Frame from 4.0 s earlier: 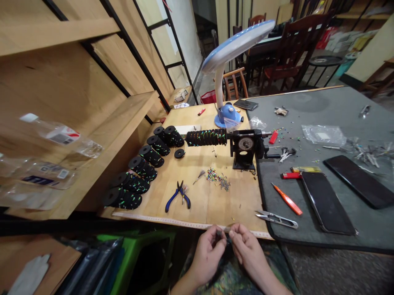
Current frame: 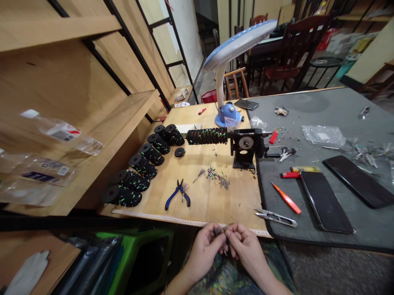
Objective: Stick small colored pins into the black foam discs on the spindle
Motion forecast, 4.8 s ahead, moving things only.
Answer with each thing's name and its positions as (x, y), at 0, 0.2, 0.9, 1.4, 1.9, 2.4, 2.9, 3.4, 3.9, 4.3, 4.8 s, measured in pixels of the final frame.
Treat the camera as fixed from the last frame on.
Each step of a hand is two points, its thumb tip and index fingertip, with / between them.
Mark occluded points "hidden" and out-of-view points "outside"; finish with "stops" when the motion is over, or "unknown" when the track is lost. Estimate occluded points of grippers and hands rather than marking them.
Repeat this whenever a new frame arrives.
small bundle of thin wire pins: (219, 233) (219, 233) (216, 232) (218, 235) (220, 236) (221, 238) (219, 239) (217, 233) (212, 229) (198, 222) (205, 239)
left hand: (229, 233)/(224, 238) (228, 231)/(223, 237) (226, 231)/(221, 237) (223, 235)/(224, 239) (225, 237)/(227, 242) (228, 243)/(227, 240) (227, 239)/(228, 245) (226, 234)/(228, 232) (217, 227)/(222, 231) (204, 221)/(208, 219) (219, 234)/(220, 243)
right hand: (225, 227)/(227, 237) (227, 227)/(229, 238) (226, 234)/(230, 246) (226, 232)/(230, 244) (226, 230)/(226, 236) (233, 226)/(233, 234) (231, 229)/(232, 237) (229, 232)/(229, 235) (233, 252)/(234, 256) (229, 241)/(234, 249) (223, 243)/(227, 252)

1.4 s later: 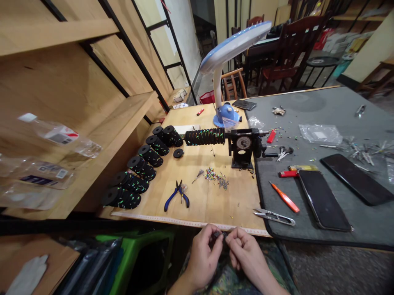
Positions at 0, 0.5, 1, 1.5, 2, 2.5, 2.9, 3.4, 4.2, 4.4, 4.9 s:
small bundle of thin wire pins: (217, 235) (219, 236) (220, 239) (219, 239) (216, 234) (211, 229) (197, 223) (204, 239) (185, 226) (162, 204) (161, 200)
left hand: (222, 235)/(223, 240) (224, 237)/(226, 242) (227, 243)/(226, 240) (226, 239)/(227, 245) (224, 234)/(226, 232) (216, 227)/(221, 231) (203, 222)/(207, 220) (218, 235)/(218, 243) (190, 220)/(193, 225) (166, 200)/(168, 202) (173, 191)/(168, 187)
right hand: (225, 232)/(229, 244) (225, 230)/(225, 236) (231, 226)/(232, 234) (229, 229)/(231, 237) (228, 232)/(228, 235) (232, 252)/(233, 256) (228, 241)/(233, 249) (222, 243)/(226, 252) (214, 235)/(222, 242) (222, 224)/(227, 231) (232, 214)/(234, 223)

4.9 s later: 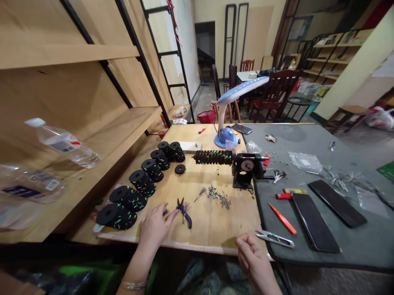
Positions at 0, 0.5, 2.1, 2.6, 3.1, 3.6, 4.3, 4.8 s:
left hand: (175, 210)/(169, 205) (193, 224)/(192, 219) unknown
right hand: (238, 236)/(239, 246) (244, 243)/(244, 253) (271, 253)/(267, 262) (270, 260)/(267, 267) (251, 268)/(252, 274) (226, 281)/(230, 290) (222, 279)/(224, 289) (222, 278)/(224, 288)

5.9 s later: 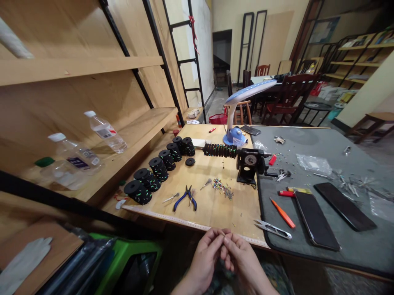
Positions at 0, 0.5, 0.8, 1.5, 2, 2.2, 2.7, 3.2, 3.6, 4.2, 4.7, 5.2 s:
left hand: (224, 234)/(225, 238) (213, 225)/(210, 232) (205, 224)/(202, 225) (195, 212)/(192, 213) (206, 195)/(204, 200) (204, 192)/(202, 197) (202, 216)/(203, 222) (204, 216)/(201, 224) (198, 222)/(198, 232) (192, 225)/(196, 232) (195, 221)/(195, 231) (205, 209)/(205, 216)
right hand: (222, 234)/(222, 244) (212, 240)/(215, 248) (214, 235)/(212, 244) (216, 210)/(212, 214) (221, 213)/(217, 215) (220, 213)/(217, 216) (223, 207)/(217, 208) (224, 208)/(218, 211) (220, 208)/(214, 212) (220, 203)/(218, 206) (209, 216)/(204, 215) (207, 233)/(205, 238)

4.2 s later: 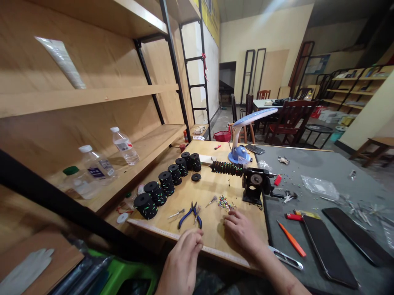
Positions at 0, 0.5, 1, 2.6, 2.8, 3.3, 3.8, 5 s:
small bundle of thin wire pins: (177, 213) (177, 213) (177, 213) (177, 213) (177, 213) (177, 213) hidden (222, 271)
left hand: (204, 241)/(207, 250) (208, 236)/(207, 249) (215, 226)/(214, 235) (194, 210)/(196, 207) (211, 204)/(212, 200) (204, 192)/(205, 189) (179, 211)/(182, 211) (229, 274)/(221, 284)
right hand: (226, 223)/(224, 226) (217, 235)/(212, 233) (216, 253)/(213, 259) (231, 251)/(231, 262) (232, 252)/(231, 262) (237, 254)/(236, 265) (232, 253)/(231, 265) (225, 267)/(226, 278)

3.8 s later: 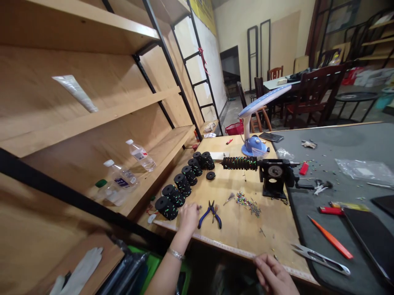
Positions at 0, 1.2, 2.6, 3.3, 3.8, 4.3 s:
left hand: (197, 211)/(200, 211) (255, 277)/(248, 288) (254, 275)/(252, 279) (254, 281)/(255, 288) (256, 285)/(256, 291) (254, 281)/(256, 286)
right hand: (255, 255)/(257, 267) (250, 270)/(252, 281) (253, 276)/outside (255, 273)/(258, 283) (260, 269)/(263, 281) (259, 268)/(263, 280)

